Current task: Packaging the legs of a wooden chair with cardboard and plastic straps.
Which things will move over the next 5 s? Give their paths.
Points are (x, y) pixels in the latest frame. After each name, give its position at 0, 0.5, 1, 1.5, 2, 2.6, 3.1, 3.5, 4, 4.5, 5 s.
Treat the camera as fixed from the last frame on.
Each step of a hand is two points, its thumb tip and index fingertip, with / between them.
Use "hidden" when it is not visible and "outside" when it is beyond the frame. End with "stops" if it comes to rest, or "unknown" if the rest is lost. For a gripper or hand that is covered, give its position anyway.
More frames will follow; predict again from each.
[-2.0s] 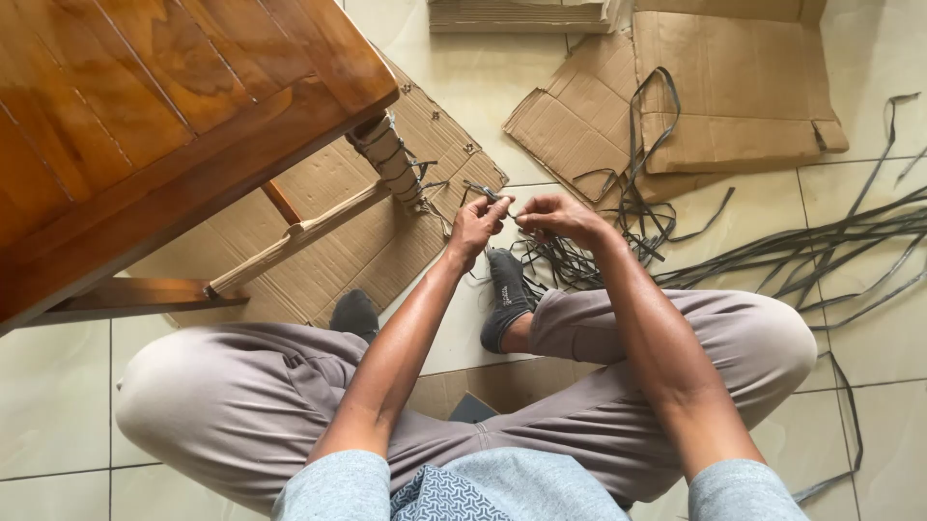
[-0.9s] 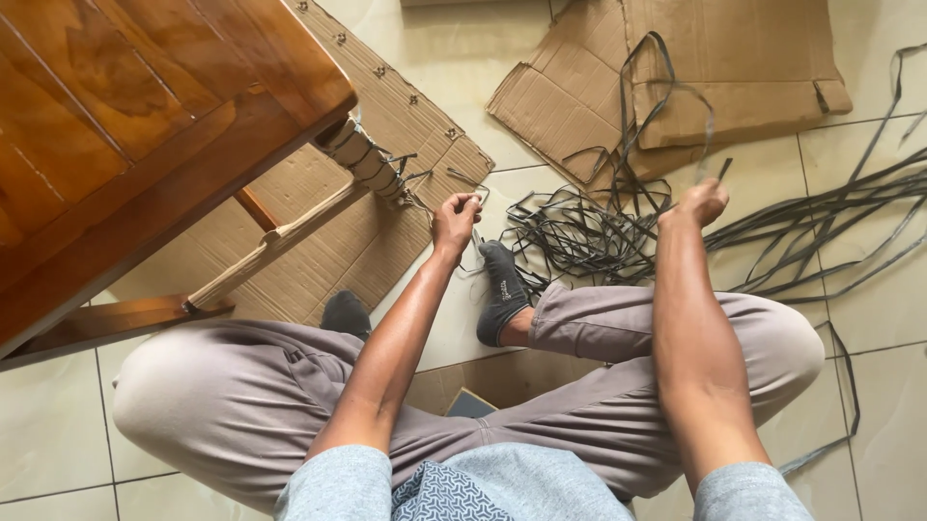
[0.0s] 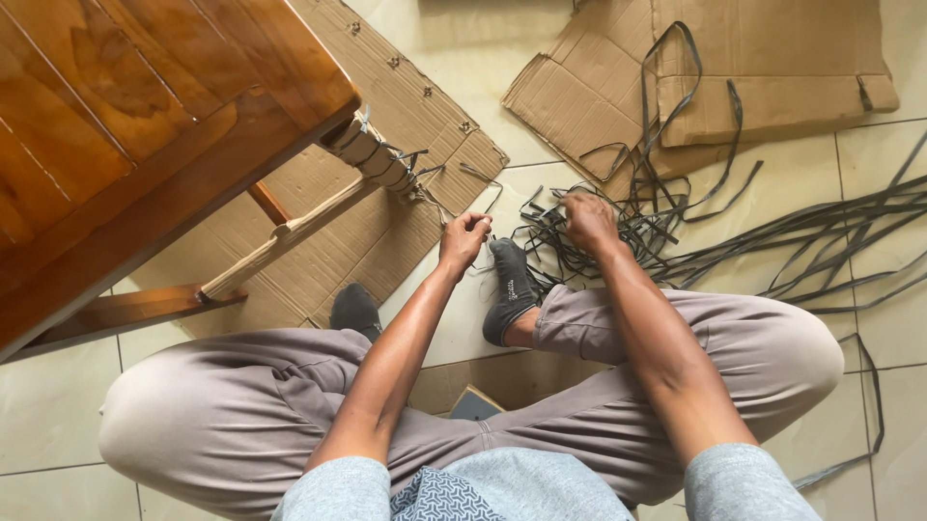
black plastic strap with a wide end: hidden (493, 208) (400, 214) (329, 244) (279, 255) (291, 250) (278, 276) stops
thin black plastic strap: (495, 184) (495, 184) (495, 184) (495, 184) (495, 184) (495, 184) (473, 186) (429, 213) (408, 231) (378, 212) (377, 189)
left hand: (488, 224)/(491, 219) (511, 211)/(512, 204) (395, 180)/(398, 182) (367, 202)/(370, 204) (321, 218)/(330, 222) (297, 251)/(277, 259) (393, 246)/(392, 237) (401, 228)/(408, 231) (412, 240)/(415, 243) (351, 187)/(343, 168) (365, 178)/(367, 183)
right hand: (572, 216)/(560, 208) (497, 194)/(499, 165) (475, 197)/(473, 209) (407, 227)/(406, 225) (369, 223)/(380, 228) (464, 202)/(466, 198) (441, 252)/(450, 252) (411, 261)/(413, 257) (399, 206)/(401, 210) (380, 211)/(381, 217) (379, 187)/(383, 202)

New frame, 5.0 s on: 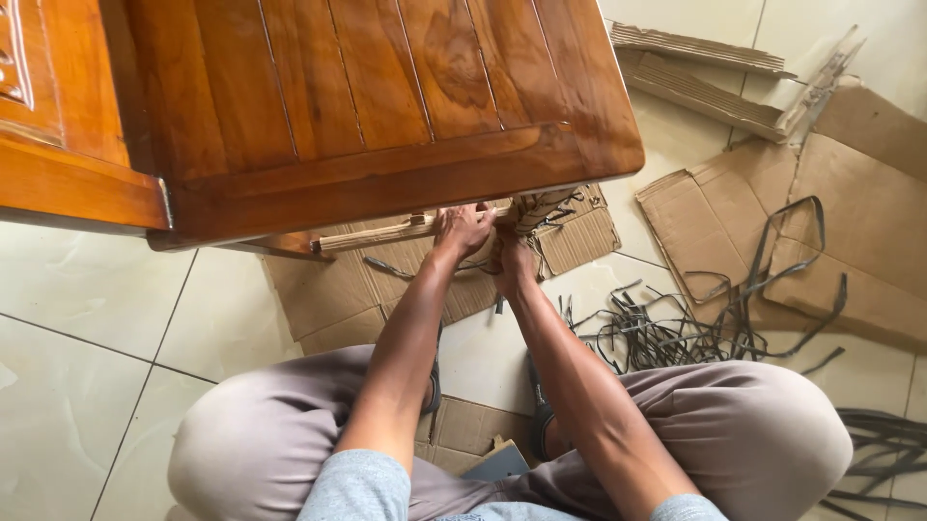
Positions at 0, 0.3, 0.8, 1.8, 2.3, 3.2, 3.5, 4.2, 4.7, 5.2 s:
left hand: (489, 211)/(486, 215) (494, 205)/(484, 208) (494, 206)/(477, 212) (489, 225)/(492, 218) (489, 223)/(494, 222) (497, 216)/(486, 216) (497, 208)/(477, 227) (493, 220)/(500, 214) (493, 227)/(500, 221) (495, 231)/(498, 225)
right hand: (503, 227)/(502, 242) (501, 229)/(507, 241) (503, 242)/(492, 235) (489, 204)/(493, 223) (509, 236)/(502, 228) (481, 244)/(483, 243) (491, 249)/(491, 249) (498, 249)/(496, 235) (494, 241)/(490, 240) (506, 235)/(513, 234)

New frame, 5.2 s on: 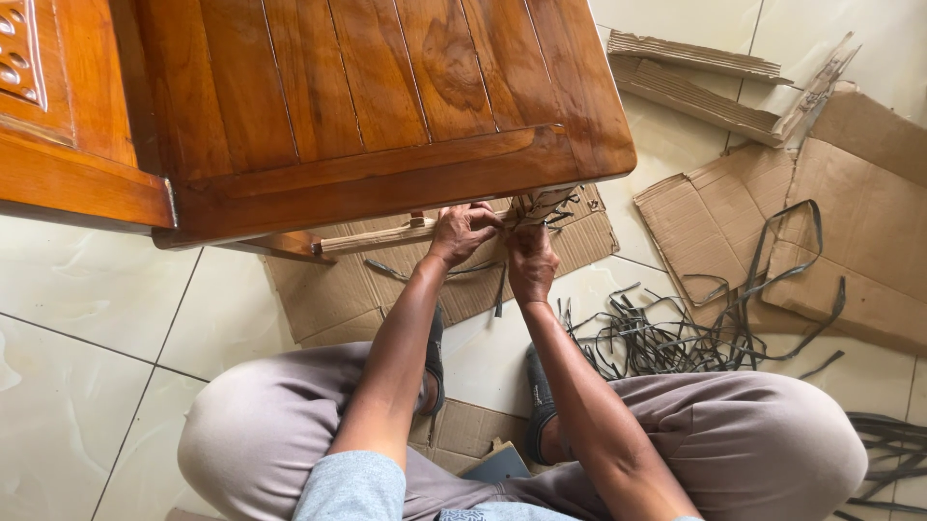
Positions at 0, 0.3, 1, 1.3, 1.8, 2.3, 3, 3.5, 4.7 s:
left hand: (499, 231)/(503, 225) (498, 231)/(502, 225) (500, 231)/(500, 225) (500, 220)/(499, 215) (501, 228)/(499, 222) (487, 203)/(477, 214) (479, 197)/(480, 204) (496, 209)/(491, 204) (494, 226)/(497, 222)
right hand: (511, 236)/(518, 234) (509, 234)/(508, 233) (506, 236)/(505, 233) (505, 235)/(498, 233) (510, 226)/(508, 231) (508, 237)/(506, 238) (507, 246)/(503, 247) (492, 226)/(494, 215) (501, 226)/(509, 226)

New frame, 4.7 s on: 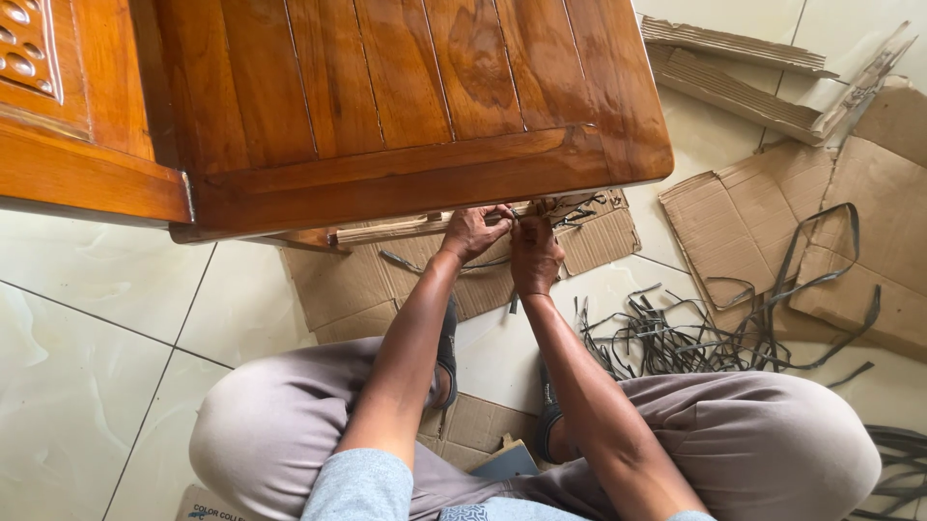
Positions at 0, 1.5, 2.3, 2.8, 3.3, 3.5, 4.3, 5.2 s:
short black plastic strap: hidden hidden hidden hidden hidden (609, 304) (562, 247) (517, 264)
thin curved black plastic strap: hidden hidden hidden hidden hidden hidden (566, 292) (521, 312)
left hand: (509, 224)/(511, 220) (504, 222)/(511, 219) (502, 207)/(499, 205) (510, 213)/(504, 200) (513, 216)/(507, 193) (515, 221)/(504, 189) (555, 242)/(554, 232) (520, 257)/(516, 251)
right hand: (516, 224)/(524, 225) (514, 226)/(513, 220) (518, 241)/(519, 237) (527, 261)/(529, 259) (597, 294)/(601, 291) (604, 310)/(609, 308) (568, 242)/(581, 232) (522, 242)/(523, 242)

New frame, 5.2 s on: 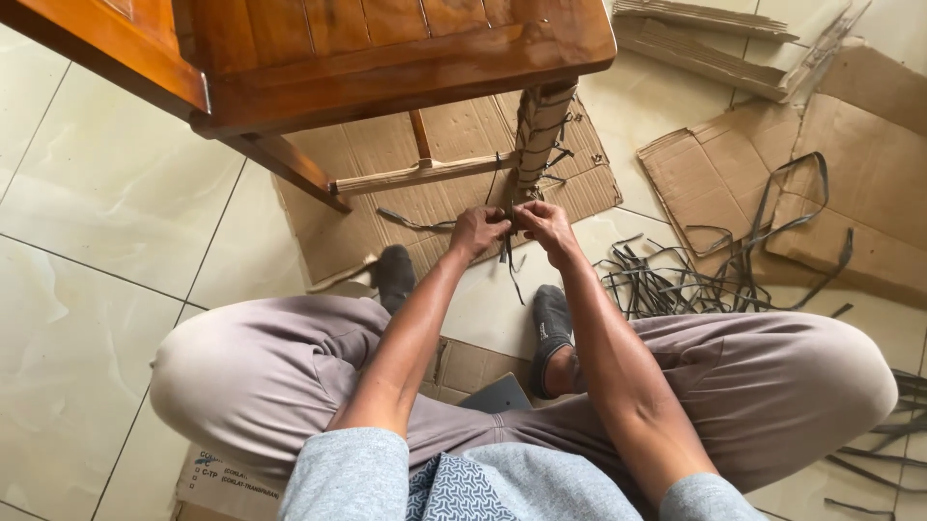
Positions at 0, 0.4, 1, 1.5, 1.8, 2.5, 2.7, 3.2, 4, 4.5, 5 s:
short black plastic strap: (510, 232) (513, 232) (563, 170) (484, 214) (468, 218) (473, 219) (469, 235) (462, 244) (460, 244) (449, 198) (441, 175)
thin curved black plastic strap: (514, 275) (496, 275) (505, 280) (426, 232) stops
left hand: (512, 225)/(508, 220) (512, 238)/(511, 236) (492, 294)/(493, 286) (478, 212)/(480, 204) (451, 197)/(451, 199) (442, 186)/(434, 195) (447, 182)/(444, 175) (446, 185)/(446, 192) (450, 180)/(442, 189) (442, 170)/(441, 170) (445, 171)/(443, 169)
right hand: (513, 208)/(515, 210) (520, 211)/(520, 214) (553, 181)/(544, 179) (473, 224)/(479, 224) (474, 220)/(476, 224) (480, 221)/(480, 228) (458, 237)/(460, 242) (465, 204)/(464, 204) (459, 212)/(461, 207) (446, 209)/(448, 214) (449, 177)/(447, 187)

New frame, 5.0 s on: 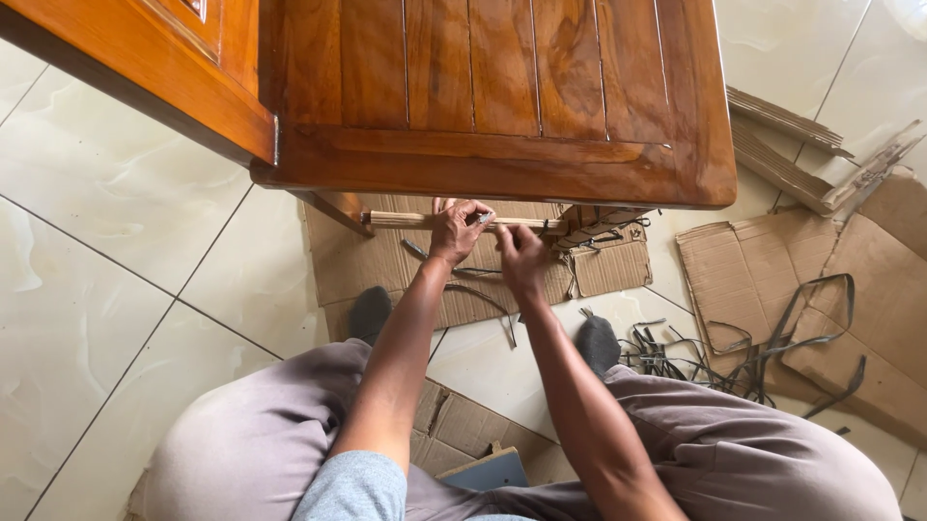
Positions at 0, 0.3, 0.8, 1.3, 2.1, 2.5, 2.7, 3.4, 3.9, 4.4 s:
right hand: (501, 227)/(496, 236) (498, 205)/(494, 212) (518, 207)/(501, 218) (495, 245)/(508, 230) (488, 248)/(493, 243) (490, 258)/(493, 249) (488, 262)/(486, 252) (484, 253)/(483, 249) (496, 232)/(495, 233) (497, 231)/(496, 233)

